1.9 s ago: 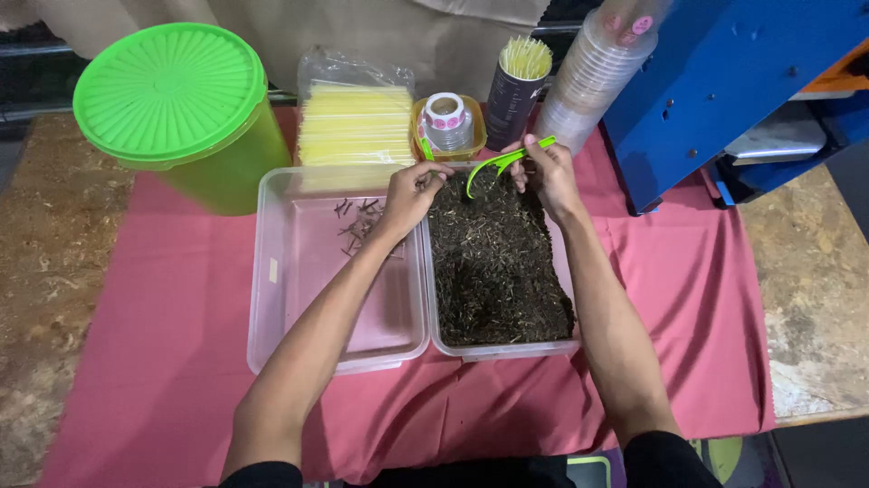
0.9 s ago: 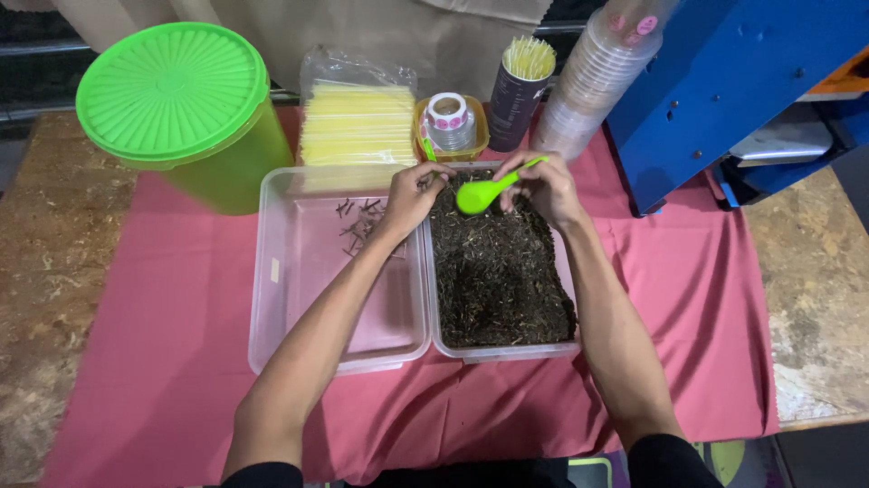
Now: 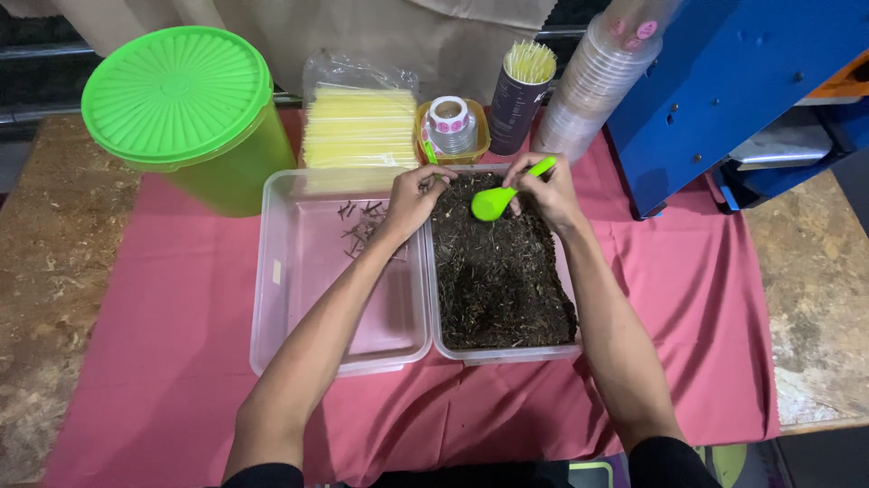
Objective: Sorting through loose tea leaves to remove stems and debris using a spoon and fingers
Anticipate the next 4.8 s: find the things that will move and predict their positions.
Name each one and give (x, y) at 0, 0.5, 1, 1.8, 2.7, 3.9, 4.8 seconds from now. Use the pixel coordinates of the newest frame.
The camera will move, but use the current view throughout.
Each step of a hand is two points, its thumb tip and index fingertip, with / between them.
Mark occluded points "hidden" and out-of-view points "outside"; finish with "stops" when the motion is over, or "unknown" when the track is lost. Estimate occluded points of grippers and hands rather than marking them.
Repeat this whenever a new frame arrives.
green plastic spoon: (508, 191) (468, 287) (464, 247) (494, 176) (493, 169) (533, 191) (506, 206)
left hand: (449, 179)/(460, 174) (449, 181)/(462, 176) (448, 181)/(460, 175) (433, 167)/(446, 160) (408, 158)/(424, 155) (443, 167)/(454, 168) (439, 167)/(452, 169)
right hand: (510, 182)/(507, 183) (477, 287)/(461, 295) (472, 248)/(459, 255) (503, 166)/(494, 165) (498, 157)/(493, 162) (532, 167)/(546, 186) (506, 182)/(505, 201)

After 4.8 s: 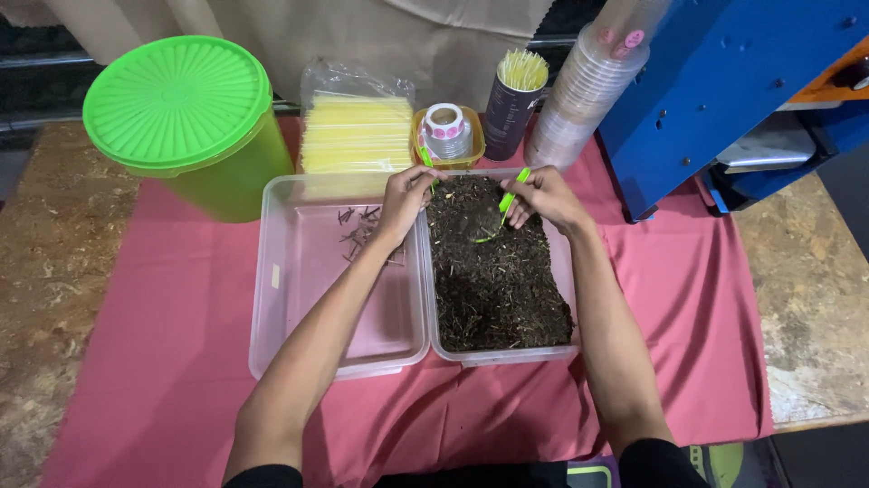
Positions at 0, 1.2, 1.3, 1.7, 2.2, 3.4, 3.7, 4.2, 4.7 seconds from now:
green plastic spoon: (502, 210) (510, 163) (508, 162) (508, 161) (507, 159) (518, 157) (533, 172) (532, 209) (511, 230)
right hand: (501, 187)/(501, 205) (533, 141)/(519, 162) (534, 140)/(520, 160) (529, 143)/(518, 157) (521, 143)/(512, 152) (542, 138)/(535, 152) (541, 147)/(543, 159) (520, 188)/(531, 200) (494, 216)/(510, 235)

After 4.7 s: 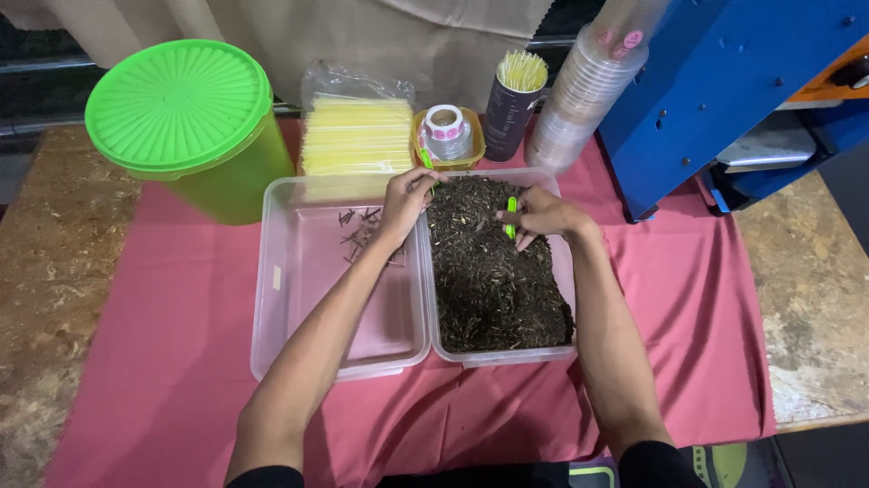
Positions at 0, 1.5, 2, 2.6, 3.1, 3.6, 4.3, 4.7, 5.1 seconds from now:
green plastic spoon: (511, 230) (511, 171) stops
right hand: (494, 216)/(510, 235) (530, 142)/(526, 161) (526, 144)/(520, 163) stops

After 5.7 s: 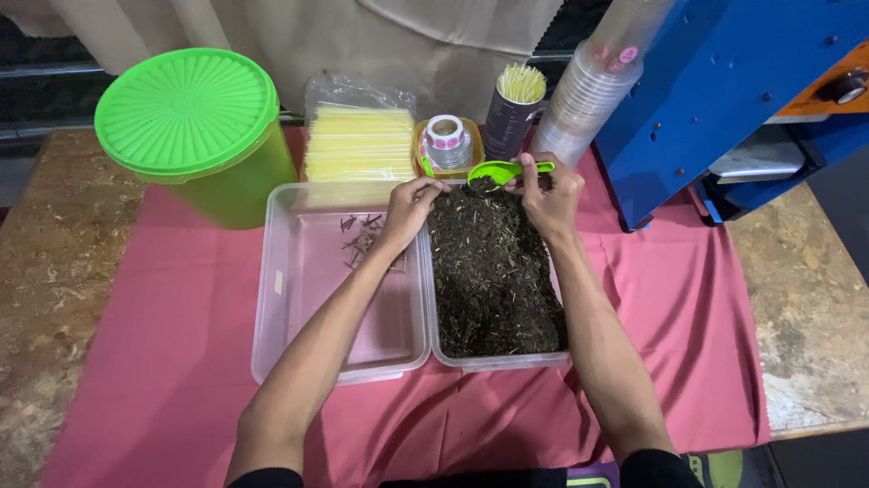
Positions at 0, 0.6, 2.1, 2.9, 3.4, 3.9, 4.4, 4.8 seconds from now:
green plastic spoon: (508, 171) (511, 166) (503, 212) (510, 190) (510, 175) stops
right hand: (525, 155)/(516, 166) (533, 153)/(522, 164) (503, 191)/(504, 211) (527, 157)/(514, 176) (530, 151)/(517, 167) (513, 156)/(506, 168) (512, 160)/(510, 167) (521, 155)/(523, 161)

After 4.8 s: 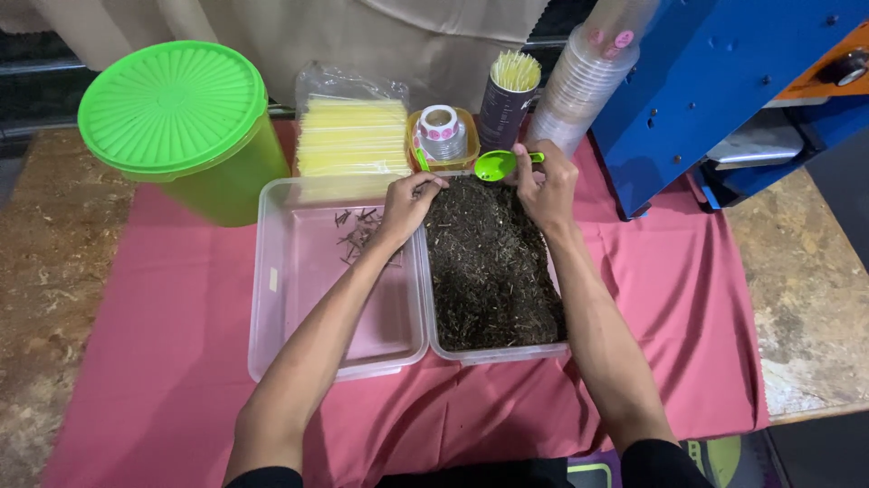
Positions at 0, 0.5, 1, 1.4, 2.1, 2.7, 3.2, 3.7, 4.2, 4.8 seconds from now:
green plastic spoon: (506, 163) (468, 192) (461, 207) (480, 185) (457, 215) (470, 202) (496, 166) (496, 159) (506, 167) (506, 177)
right hand: (518, 145)/(520, 151) (475, 179)/(475, 187) (468, 190)/(466, 198) (483, 166)/(481, 183) (458, 197)/(462, 208) (477, 181)/(476, 196) (507, 150)/(502, 156) (505, 149)/(503, 152) (525, 142)/(520, 160) (527, 149)/(524, 162)

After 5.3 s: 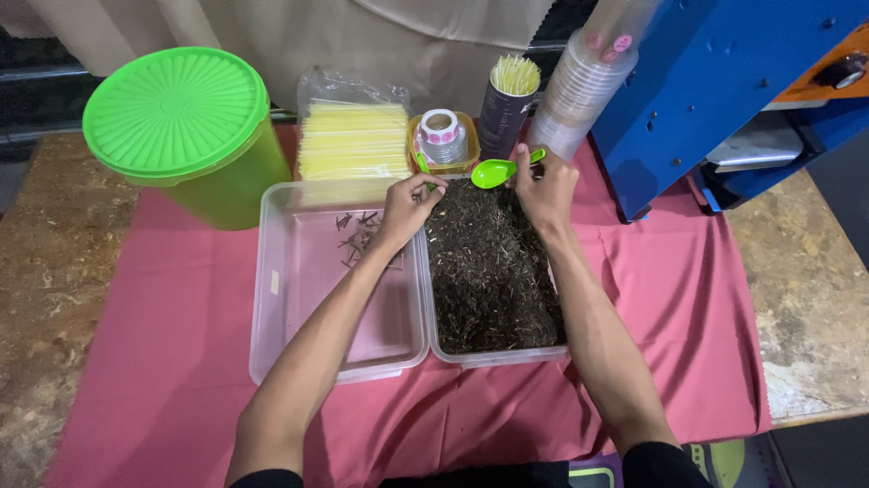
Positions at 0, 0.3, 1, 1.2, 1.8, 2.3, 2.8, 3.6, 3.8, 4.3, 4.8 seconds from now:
green plastic spoon: (505, 168) (502, 165) (493, 168) (494, 168) (491, 168) (495, 165) (496, 171) (491, 174) stops
right hand: (526, 149)/(523, 162) (517, 146)/(516, 155) (508, 153)/(504, 156) (502, 156)/(498, 159) (506, 154)/(501, 155) (505, 153)/(502, 153) (512, 153)/(508, 161) stops

